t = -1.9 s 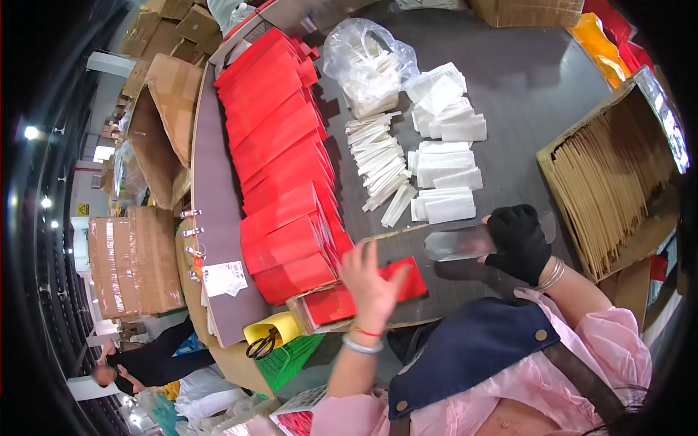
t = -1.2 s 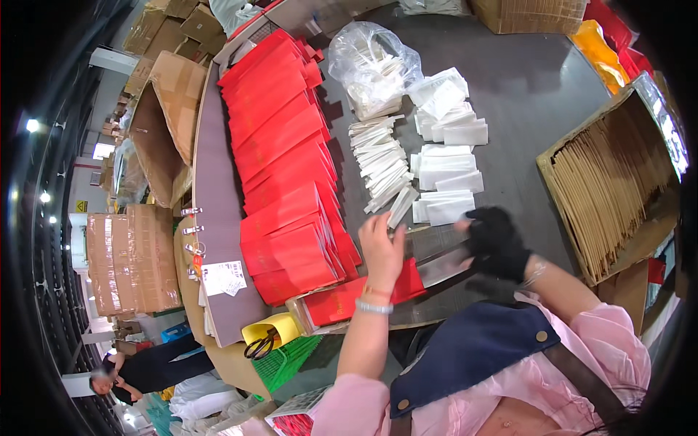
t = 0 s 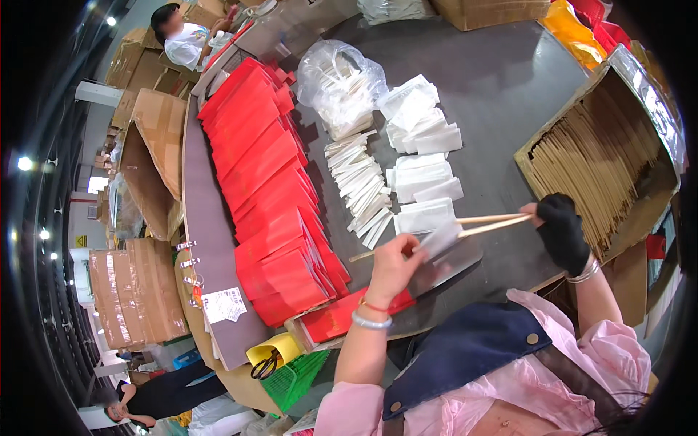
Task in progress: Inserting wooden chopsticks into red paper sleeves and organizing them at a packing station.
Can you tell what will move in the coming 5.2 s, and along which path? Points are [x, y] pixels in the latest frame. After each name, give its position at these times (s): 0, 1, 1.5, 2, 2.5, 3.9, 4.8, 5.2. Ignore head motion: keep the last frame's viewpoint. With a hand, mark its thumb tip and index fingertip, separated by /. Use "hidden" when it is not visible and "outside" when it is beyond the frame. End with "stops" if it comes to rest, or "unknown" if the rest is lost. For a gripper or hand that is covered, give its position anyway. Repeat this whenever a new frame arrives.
flat metal guide blade: [445, 265] [444, 265] [457, 254] [427, 274] [442, 272] [442, 272] [442, 272] [454, 237]
red paper sleeve: [347, 315] [353, 312] [265, 244] [265, 244] [265, 244] [265, 244] [265, 244] hidden
red paper sleeve: hidden hidden [346, 316] [340, 317] [340, 317] [348, 315] [362, 307] [298, 287]
left hand: [422, 257]/[414, 248] [411, 294]/[417, 280] [409, 286]/[368, 269] [381, 249]/[366, 238] [383, 237]/[382, 237] [417, 299]/[402, 275] [432, 288]/[421, 256] [354, 279]/[360, 277]
right hand: [541, 215]/[532, 207] [452, 277]/[448, 245] [469, 272]/[467, 238] [444, 270]/[438, 242] [599, 192]/[592, 181] [483, 252]/[474, 248] [434, 281]/[426, 264] [476, 256]/[475, 218]

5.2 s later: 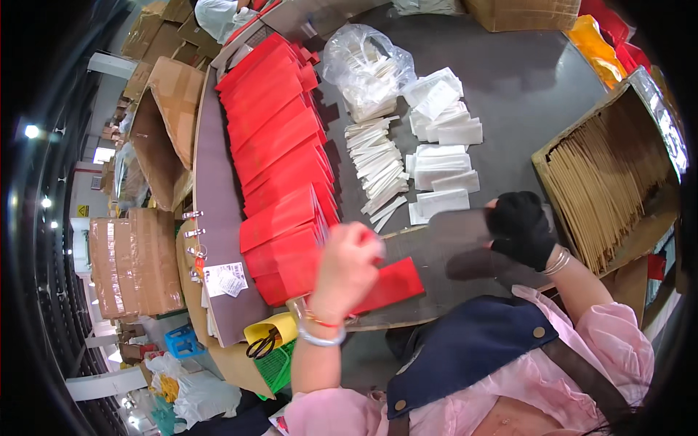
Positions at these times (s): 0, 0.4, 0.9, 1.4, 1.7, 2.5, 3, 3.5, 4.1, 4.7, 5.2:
flat metal guide blade: [471, 227] [468, 247] [442, 260] [463, 254] [463, 254] [463, 254] [463, 254] [459, 256] [470, 250] [456, 257] [456, 257]
red paper sleeve: [311, 262] [278, 213] [278, 213] [278, 213] [278, 213] [278, 213] [278, 213] [278, 213] hidden hidden hidden
red paper sleeve: [382, 286] [354, 295] [350, 296] [350, 296] [350, 296] [362, 294] [367, 292] [368, 292] [280, 219] stops
pair of wooden chopsticks: hidden hidden hidden hidden hidden [483, 230] [452, 260] hidden hidden hidden hidden
folded white napkin: hidden hidden hidden [443, 203] [444, 206] [463, 254] [456, 267] hidden hidden hidden hidden
left hand: [369, 258]/[376, 257] [418, 272]/[381, 253] [398, 236]/[381, 223] [424, 213]/[420, 207] [429, 217]/[425, 207] [444, 265]/[447, 241] [440, 288]/[431, 255] [429, 281]/[440, 261] [422, 273]/[380, 252] [390, 222]/[377, 209] [431, 217]/[427, 200]
right hand: [490, 248]/[492, 211] [477, 268]/[474, 233] [456, 266]/[448, 231] [605, 198]/[609, 189] [612, 201]/[615, 188] [518, 231]/[510, 218] [483, 256]/[478, 247] [467, 274]/[461, 238] [480, 270]/[479, 235] [498, 230]/[501, 200] [612, 208]/[614, 200]

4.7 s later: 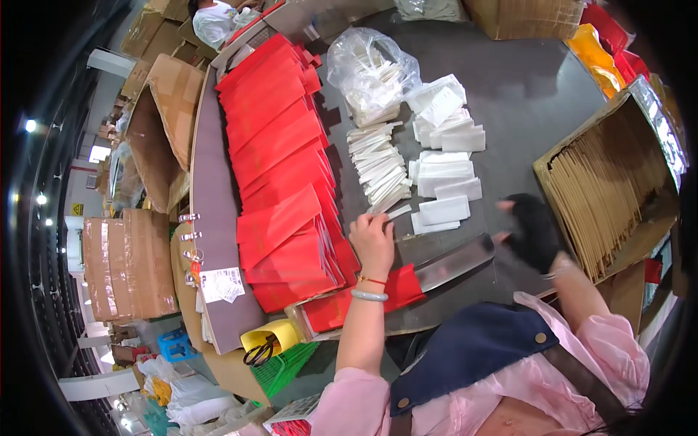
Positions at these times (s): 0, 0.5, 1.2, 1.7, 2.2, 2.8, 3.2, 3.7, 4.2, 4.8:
flat metal guide blade: [454, 264] [454, 264] [454, 264] [454, 264] [454, 264] [479, 241] [469, 264] [461, 261] stops
red paper sleeve: [347, 304] [347, 304] [347, 304] [361, 299] [371, 296] [290, 240] [282, 222] stops
pair of wooden chopsticks: hidden hidden [576, 173] [465, 259] hidden hidden hidden hidden hidden hidden
folded white napkin: hidden [453, 209] [447, 212] [461, 261] [447, 258] hidden hidden hidden hidden hidden
folded white napkin: hidden hidden hidden hidden hidden hidden hidden hidden [449, 209] [458, 220]
left hand: [393, 226]/[381, 213] [435, 222]/[431, 205] [430, 221]/[427, 214] [432, 279]/[421, 258] [442, 280]/[434, 247] [402, 267]/[374, 241] [421, 278]/[380, 255] [394, 223]/[389, 222] [430, 223]/[426, 206] [447, 240]/[437, 234]
right hand: [503, 236]/[506, 206] [613, 215]/[614, 208] [592, 204]/[590, 194] [505, 251]/[497, 243] [458, 266]/[455, 256] [493, 260]/[496, 225] [476, 284]/[474, 247] [539, 223]/[543, 195] [610, 216]/[613, 204] [617, 204]/[618, 195]

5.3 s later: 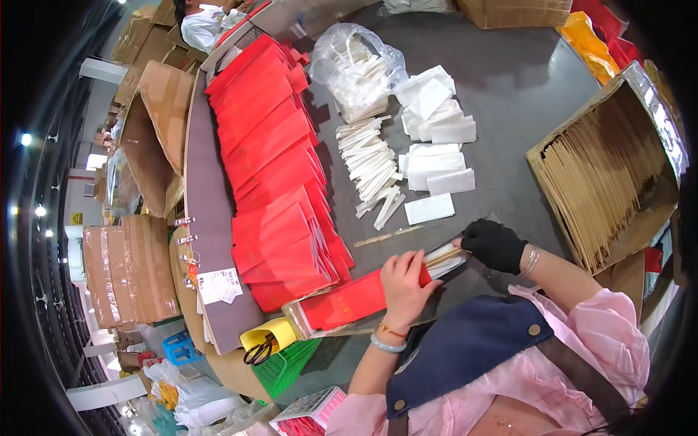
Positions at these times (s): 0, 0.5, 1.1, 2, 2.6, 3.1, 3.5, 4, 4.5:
flat metal guide blade: [456, 257] [449, 257] [464, 246] [464, 244] [464, 244] [464, 244] [447, 250] [470, 238] [436, 263]
red paper sleeve: [358, 299] [360, 298] [270, 223] [270, 223] [270, 223] [270, 223] [270, 223] hidden hidden
red paper sleeve: hidden hidden [350, 298] [350, 296] [350, 296] [359, 297] [360, 295] [270, 225] [270, 225]
pair of wooden chopsticks: hidden hidden hidden hidden [532, 187] [450, 252] hidden hidden hidden
folded white napkin: [430, 208] [430, 208] [430, 208] [430, 208] [451, 257] [440, 259] hidden hidden hidden
left hand: [436, 284]/[422, 252] [423, 283]/[431, 268] [417, 274]/[376, 252] [405, 217]/[404, 213] [436, 267]/[429, 256] [431, 284]/[418, 251] [429, 275]/[433, 256] [415, 273]/[374, 248] [410, 260]/[379, 236]
right hand: [470, 252]/[467, 246] [454, 274]/[448, 240] [477, 265]/[473, 229] [602, 200]/[606, 189] [568, 201]/[564, 188] [480, 239]/[483, 236] [455, 273]/[445, 237] [480, 256]/[479, 221] [434, 283]/[425, 253]

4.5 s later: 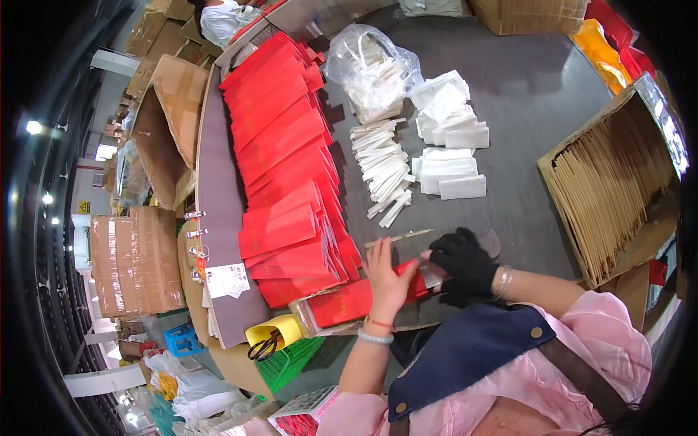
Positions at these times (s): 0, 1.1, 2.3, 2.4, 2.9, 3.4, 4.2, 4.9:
flat metal guide blade: [442, 268] [463, 259] [460, 259] [467, 238] [469, 256] [463, 261] stops
red paper sleeve: [358, 299] [356, 300] [364, 296] [317, 267] [275, 231] stops
red paper sleeve: hidden hidden hidden [391, 291] [356, 302] [348, 305] stops
folded white napkin: [462, 187] [464, 203] hidden hidden hidden hidden hidden hidden
left hand: [416, 264]/[385, 240] [450, 222]/[443, 213] [420, 285]/[427, 267] [380, 266]/[385, 257] [418, 278]/[377, 257] [388, 226]/[385, 218] [432, 228]/[431, 222] [441, 237]/[435, 230]
right hand: [439, 288]/[430, 258] [623, 208]/[628, 197] [472, 272]/[470, 240] [482, 262]/[484, 228] [478, 272]/[475, 238] [519, 223]/[520, 194] [613, 212]/[615, 201] [525, 221]/[523, 219]

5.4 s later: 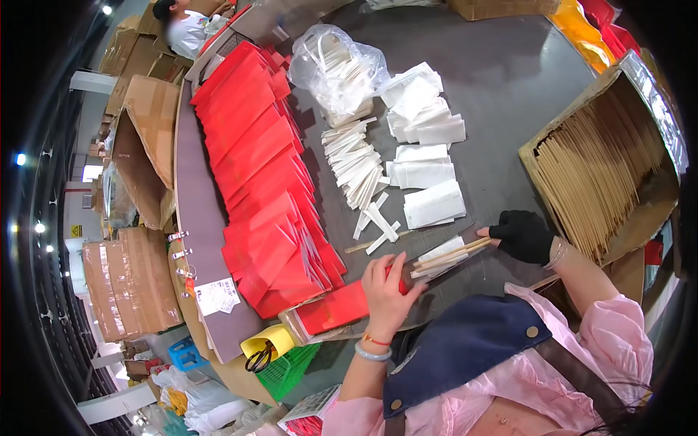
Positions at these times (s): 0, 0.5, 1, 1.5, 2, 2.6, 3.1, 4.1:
flat metal guide blade: [456, 259] [456, 259] [459, 232] [441, 265] [449, 260] [449, 260] [449, 260] [440, 250]
red paper sleeve: [347, 305] [358, 301] [260, 243] [255, 236] stops
red paper sleeve: hidden hidden [357, 300] [343, 308] [340, 308] [340, 308] [340, 308] [323, 292]
folded white napkin: hidden hidden hidden hidden hidden [436, 207] [442, 258] hidden
left hand: [417, 284]/[404, 259] [432, 279]/[418, 248] [335, 260]/[325, 244] [407, 277]/[365, 256] [380, 228]/[373, 228] [419, 222]/[413, 208] [425, 268]/[420, 254] [378, 279]/[384, 268]
right hand: [495, 242]/[487, 234] [445, 267]/[438, 256] [476, 250]/[476, 211] [450, 284]/[446, 248] [583, 186]/[588, 172] [603, 193]/[604, 180] [508, 228]/[496, 220] [463, 260]/[460, 225]

